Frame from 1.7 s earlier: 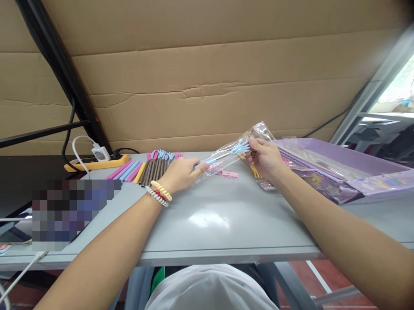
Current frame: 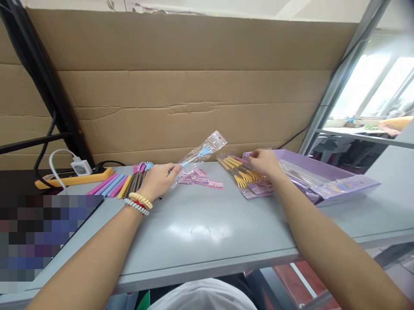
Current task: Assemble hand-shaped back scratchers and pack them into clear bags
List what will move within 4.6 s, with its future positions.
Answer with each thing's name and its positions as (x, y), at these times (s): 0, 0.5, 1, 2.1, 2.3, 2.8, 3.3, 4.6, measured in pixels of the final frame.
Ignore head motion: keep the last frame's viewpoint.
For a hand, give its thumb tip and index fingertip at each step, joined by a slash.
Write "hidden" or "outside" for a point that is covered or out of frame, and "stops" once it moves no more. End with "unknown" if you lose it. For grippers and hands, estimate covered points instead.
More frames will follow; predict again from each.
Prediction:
clear bag with blue back scratcher: (197, 157) (199, 160) (199, 165) (206, 170) stops
small pink label card: (215, 184) (214, 184) (219, 186) (234, 157) (238, 154) (239, 151) (240, 150) (237, 155)
left hand: (181, 166)/(173, 179) (183, 169)/(172, 181) (185, 172)/(174, 183) (189, 176)/(177, 186) stops
right hand: (248, 158)/(248, 160) (218, 181)/(221, 175) (213, 189)/(219, 185) (235, 155)/(240, 158) (238, 153)/(244, 152) (237, 152)/(247, 149) (242, 147)/(242, 152) (238, 146)/(240, 157)

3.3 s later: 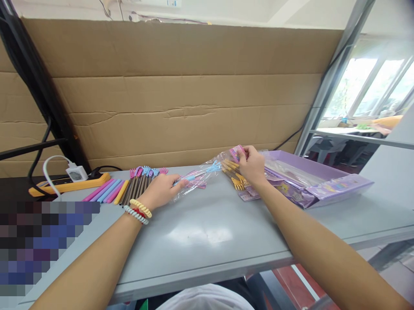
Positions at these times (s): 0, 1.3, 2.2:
small pink label card: (236, 153) (233, 158) (228, 163)
right hand: (239, 150)/(239, 154) (235, 149)/(236, 160) (227, 161)/(232, 160)

